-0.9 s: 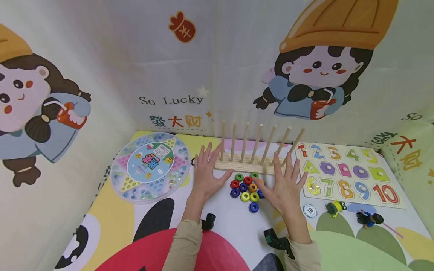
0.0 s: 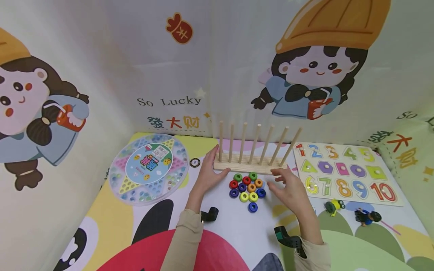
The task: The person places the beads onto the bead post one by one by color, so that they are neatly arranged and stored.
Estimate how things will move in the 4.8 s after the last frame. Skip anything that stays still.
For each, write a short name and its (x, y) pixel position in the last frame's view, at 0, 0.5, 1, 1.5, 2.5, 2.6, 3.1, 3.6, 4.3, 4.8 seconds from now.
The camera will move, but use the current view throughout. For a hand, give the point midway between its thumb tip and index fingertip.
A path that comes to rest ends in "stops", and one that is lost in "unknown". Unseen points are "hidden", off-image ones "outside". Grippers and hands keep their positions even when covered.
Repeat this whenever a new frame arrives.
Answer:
blue wooden bead: (261, 193) (260, 192) (263, 189) (247, 152) (219, 159) stops
blue wooden bead: (252, 207) (252, 207) (252, 207) (252, 207) (252, 207) (252, 207) (252, 207) (252, 206) (250, 194) (239, 161)
right hand: (270, 178) (260, 195) (263, 191) (248, 153) (224, 123) (229, 126) (257, 170) (255, 208) (251, 199) (241, 163)

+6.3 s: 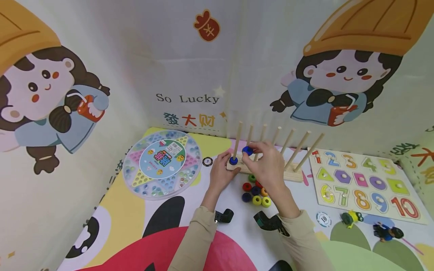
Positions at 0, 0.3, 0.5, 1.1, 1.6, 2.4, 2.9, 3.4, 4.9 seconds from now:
blue wooden bead: (248, 151) (247, 126) (245, 119) (234, 157) stops
orange wooden bead: (272, 187) (272, 187) (272, 187) (272, 187) (272, 187) (272, 187) (274, 168) (260, 126) (243, 162)
right hand: (246, 151) (246, 126) (244, 118) (249, 126) (268, 166) (274, 189) (274, 170) (261, 128) (266, 193)

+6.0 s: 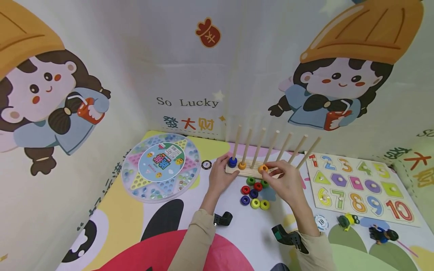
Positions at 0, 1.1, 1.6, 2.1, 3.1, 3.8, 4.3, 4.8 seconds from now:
orange wooden bead: (263, 169) (254, 127) (243, 162) stops
green wooden bead: (265, 183) (265, 183) (265, 183) (265, 183) (265, 183) (263, 183) (264, 183) (267, 170)
right hand: (264, 171) (254, 127) (261, 143) (266, 180) (267, 186) (265, 186) (264, 189) (269, 174)

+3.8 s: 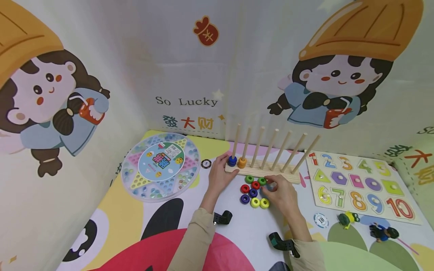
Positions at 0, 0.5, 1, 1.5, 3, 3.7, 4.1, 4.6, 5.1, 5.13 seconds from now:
green wooden bead: (262, 181) (263, 182) (266, 168) (270, 125) (251, 166) stops
green wooden bead: (249, 179) (249, 179) (249, 179) (249, 179) (249, 179) (251, 172) (271, 135) (265, 127) (252, 162) (252, 162)
right hand: (265, 185) (264, 188) (268, 173) (273, 126) (252, 179) (251, 174) (272, 136) (266, 126) (269, 162) (268, 167)

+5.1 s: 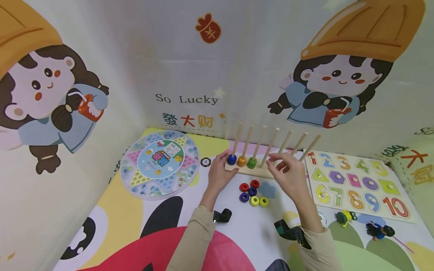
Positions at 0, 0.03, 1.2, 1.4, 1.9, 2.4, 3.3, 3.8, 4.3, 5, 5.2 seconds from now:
yellow wooden bead: (264, 201) (264, 201) (266, 198) (268, 194) (277, 161) (280, 128) (278, 130) (262, 166) stops
yellow wooden bead: (254, 200) (254, 200) (254, 200) (254, 200) (254, 200) (254, 200) (254, 200) (254, 200) (254, 201) (272, 169) (277, 154)
right hand: (269, 160) (268, 165) (267, 203) (269, 196) (279, 163) (282, 129) (279, 130) (283, 142) (254, 204) (273, 172) (278, 156)

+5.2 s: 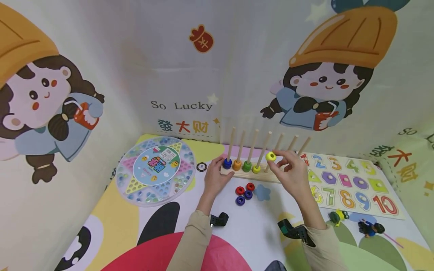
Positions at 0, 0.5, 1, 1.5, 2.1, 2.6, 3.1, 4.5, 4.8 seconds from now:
yellow wooden bead: (271, 157) (274, 132) (257, 166) stops
red wooden bead: (250, 187) (250, 187) (250, 187) (250, 187) (250, 187) (265, 173) (292, 136) (266, 170) (266, 170)
right hand: (272, 158) (274, 133) (274, 136) (260, 176) (251, 190) (266, 175) (293, 137) (242, 186) (239, 191)

